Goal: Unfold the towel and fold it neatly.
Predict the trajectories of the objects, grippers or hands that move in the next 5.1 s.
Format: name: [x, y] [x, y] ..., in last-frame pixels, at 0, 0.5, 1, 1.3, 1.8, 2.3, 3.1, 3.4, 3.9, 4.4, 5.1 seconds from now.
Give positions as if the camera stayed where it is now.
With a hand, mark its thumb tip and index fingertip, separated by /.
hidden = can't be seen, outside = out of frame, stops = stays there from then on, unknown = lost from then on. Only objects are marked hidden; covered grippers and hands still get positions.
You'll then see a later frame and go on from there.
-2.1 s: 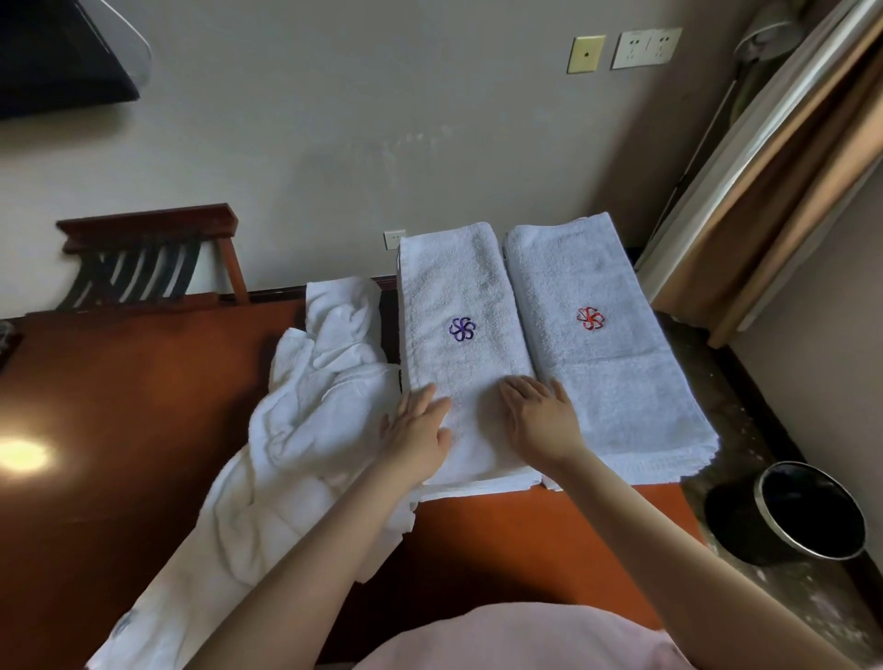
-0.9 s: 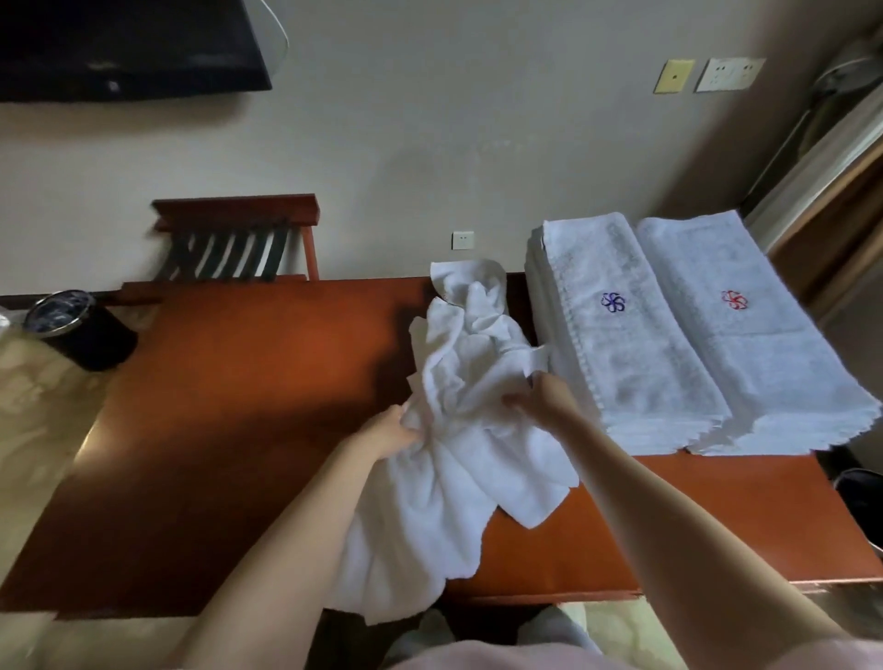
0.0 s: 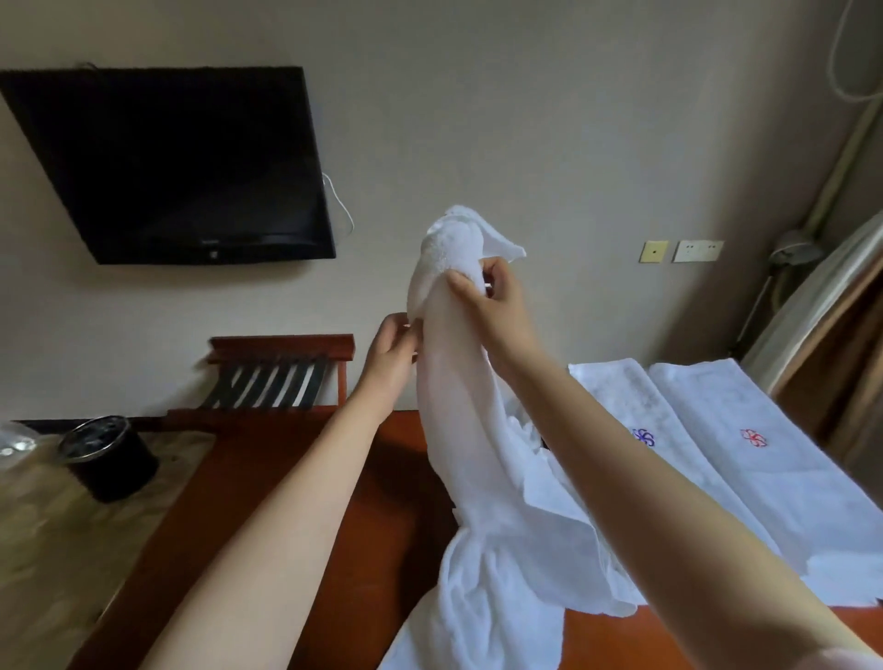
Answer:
white towel with red flower emblem: [466, 401] [300, 371] [288, 481] [290, 534] [292, 547] [277, 497] [306, 537] [291, 497] [255, 490] [284, 434] [284, 450]
left hand: [425, 323]/[427, 335] [248, 249]/[248, 276] [265, 433]/[254, 440] [249, 468]/[246, 478] [290, 513]/[289, 504] [219, 477]/[230, 469] [320, 496]/[322, 484] [308, 448]/[299, 443] [220, 437]/[199, 442] [245, 362]/[247, 369] [244, 449]/[223, 453]
right hand: [453, 277]/[468, 283] [317, 237]/[334, 246] [326, 429]/[339, 422] [328, 487]/[347, 482] [307, 541]/[337, 516] [325, 471]/[333, 487] [387, 521]/[385, 535] [381, 460]/[377, 476] [326, 440]/[334, 448] [352, 355]/[357, 354] [272, 486]/[283, 497]

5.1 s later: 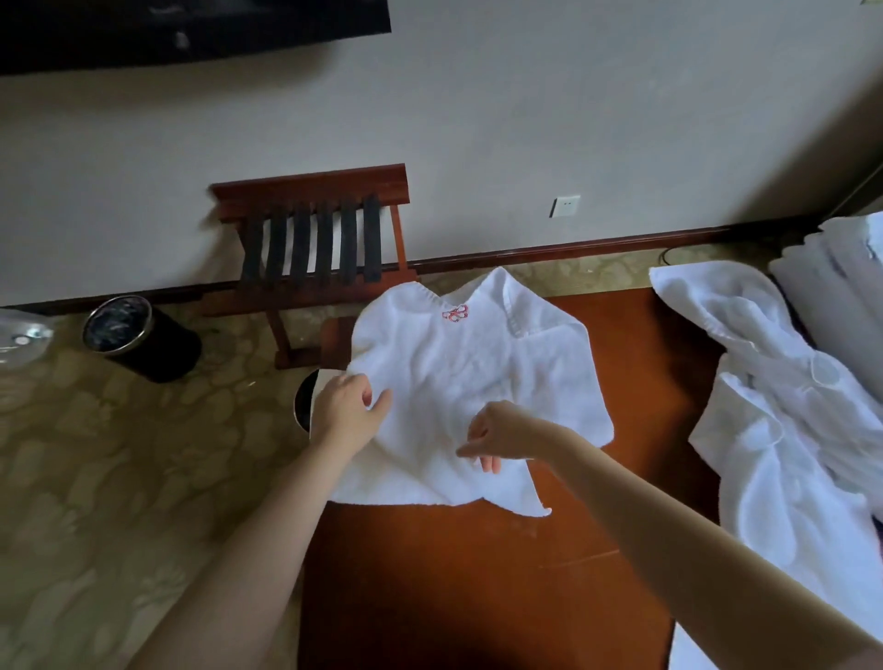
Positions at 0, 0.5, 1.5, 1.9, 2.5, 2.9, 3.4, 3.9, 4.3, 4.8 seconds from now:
white towel with red flower emblem: [455, 394] [451, 405] [464, 461] [478, 477] [508, 518] [503, 506] [487, 454] [486, 452] [477, 386] [489, 404]
left hand: [386, 389]/[364, 402] [374, 497]/[378, 456] [436, 581]/[428, 517] [437, 540]/[438, 534] [440, 559]/[444, 546] [416, 449]/[421, 441] [398, 390]/[392, 400] [392, 407]/[394, 387] [386, 339]/[389, 322] [430, 431]/[421, 428]
right hand: [459, 447]/[479, 460] [486, 489]/[473, 461] [493, 564]/[485, 524] [532, 544]/[541, 547] [622, 610]/[612, 576] [620, 491]/[626, 492] [546, 378]/[557, 369] [535, 399]/[546, 382] [538, 323]/[547, 312] [532, 407]/[534, 394]

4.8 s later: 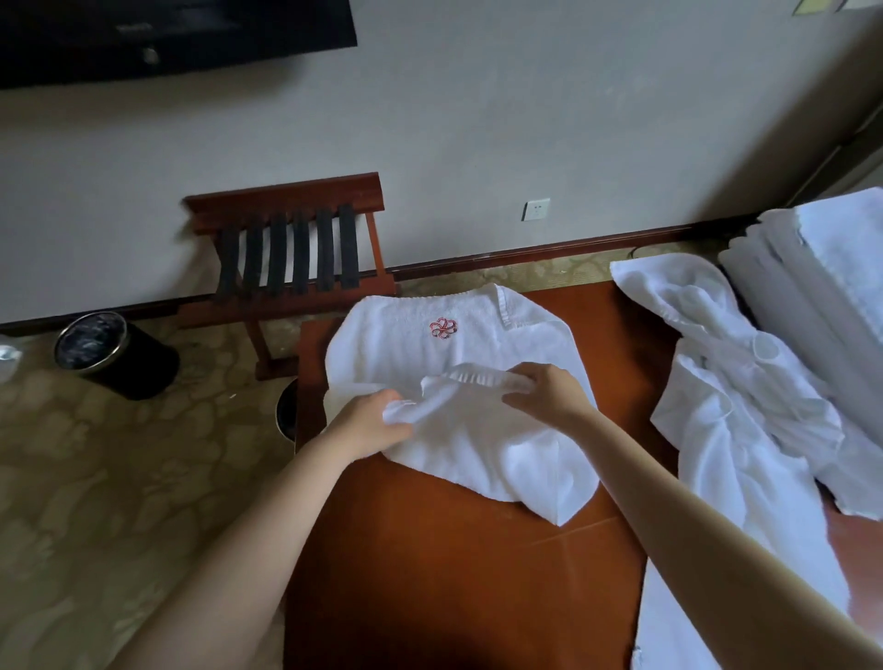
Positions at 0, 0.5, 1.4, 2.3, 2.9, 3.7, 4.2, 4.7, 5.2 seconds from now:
white towel with red flower emblem: [462, 394] [458, 463] [492, 573] [510, 645] [485, 512] [462, 432] [462, 430] [457, 427] [458, 419]
left hand: [407, 422]/[398, 419] [392, 623]/[392, 589] outside outside [305, 410]/[313, 418] [395, 377]/[378, 383] [369, 329]/[367, 320] [345, 318]/[344, 314] [445, 413]/[421, 394]
right hand: [503, 394]/[505, 383] [516, 668]/[501, 612] outside/[657, 666] [709, 655]/[704, 657] [649, 397]/[653, 409] [536, 357]/[537, 352] [546, 318]/[543, 311] [498, 340]/[497, 328] [478, 425]/[490, 401]

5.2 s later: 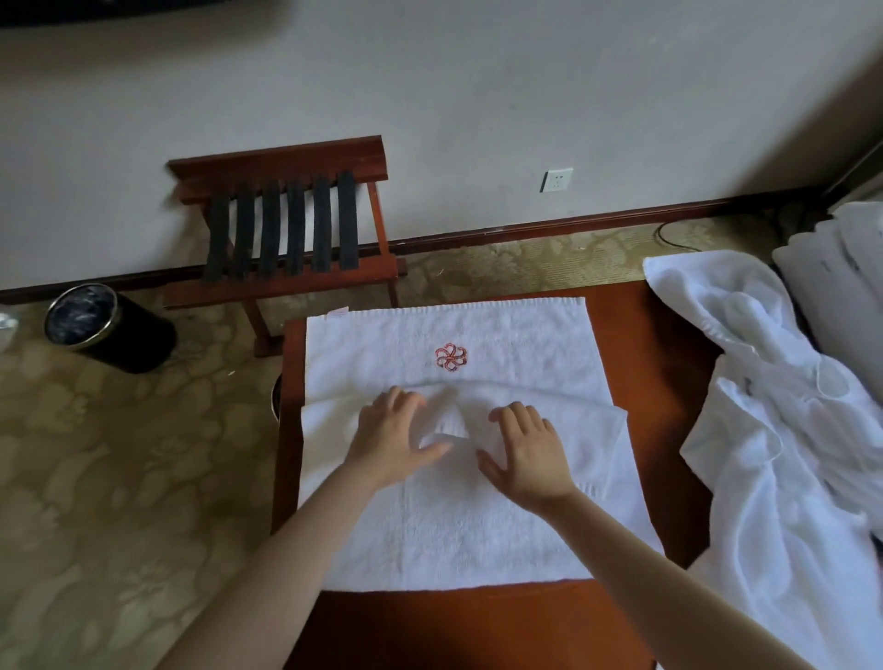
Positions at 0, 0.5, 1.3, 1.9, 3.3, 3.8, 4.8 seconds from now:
white towel with red flower emblem: [458, 445] [461, 449] [464, 435] [455, 423] [464, 442] [470, 326] [476, 460]
left hand: [444, 439]/[418, 411] [361, 415]/[366, 403] [353, 330]/[345, 319] [334, 309]/[332, 313] [309, 321]/[308, 320] [189, 245]/[186, 243] [286, 357]/[294, 343]
right hand: [481, 453]/[495, 425] [556, 417]/[552, 418] [535, 315]/[546, 314] [544, 298]/[555, 304] [564, 307]/[582, 313] [713, 184]/[708, 208] [617, 333]/[621, 335]

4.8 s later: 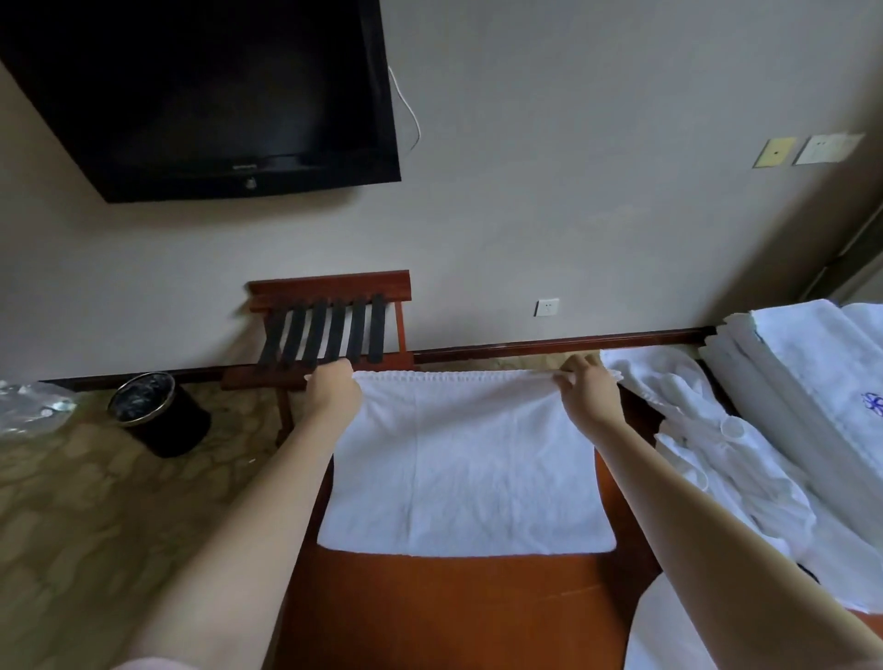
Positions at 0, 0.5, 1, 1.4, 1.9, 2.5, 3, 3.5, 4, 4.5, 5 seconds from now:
white towel with red flower emblem: [465, 463] [465, 489] [463, 493] [465, 495] [465, 497] [465, 501] [462, 500] [448, 498] [447, 501] [461, 509] [529, 465]
left hand: [342, 381]/[347, 376] [355, 482]/[356, 485] [351, 517]/[349, 512] [357, 530]/[354, 531] [364, 529]/[361, 543] [453, 504]/[438, 459] [452, 505]/[437, 461] [355, 494]/[324, 476] [371, 506]/[334, 456] [358, 499]/[360, 465] [420, 461]/[414, 417]
right hand: [559, 375]/[563, 378] [558, 492]/[562, 494] [566, 515]/[569, 516] [569, 540]/[570, 538] [559, 546]/[560, 534] [534, 488]/[544, 462] [560, 505]/[586, 477] [538, 480]/[536, 441] [529, 485]/[524, 434] [565, 512]/[568, 476] [637, 466]/[652, 431]

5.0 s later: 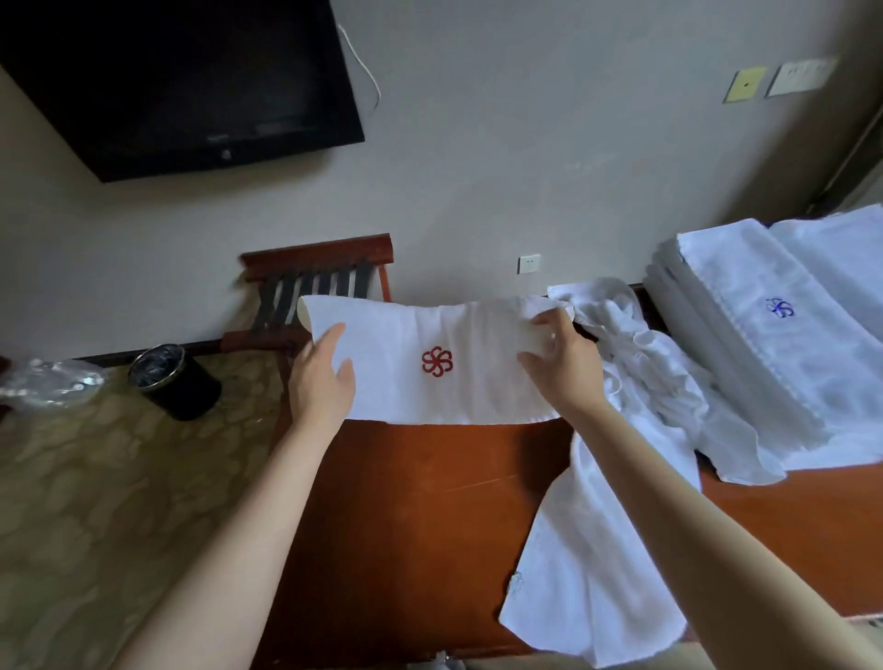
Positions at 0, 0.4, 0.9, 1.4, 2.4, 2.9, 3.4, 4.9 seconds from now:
white towel with red flower emblem: [437, 362] [617, 342] outside outside outside outside outside [828, 328]
left hand: [341, 359]/[336, 324] [504, 299]/[507, 259] [833, 335]/[853, 291] outside outside outside outside [779, 222]/[735, 217]
right hand: [524, 355]/[536, 324] [729, 338]/[761, 308] outside outside outside outside outside [849, 214]/[844, 207]

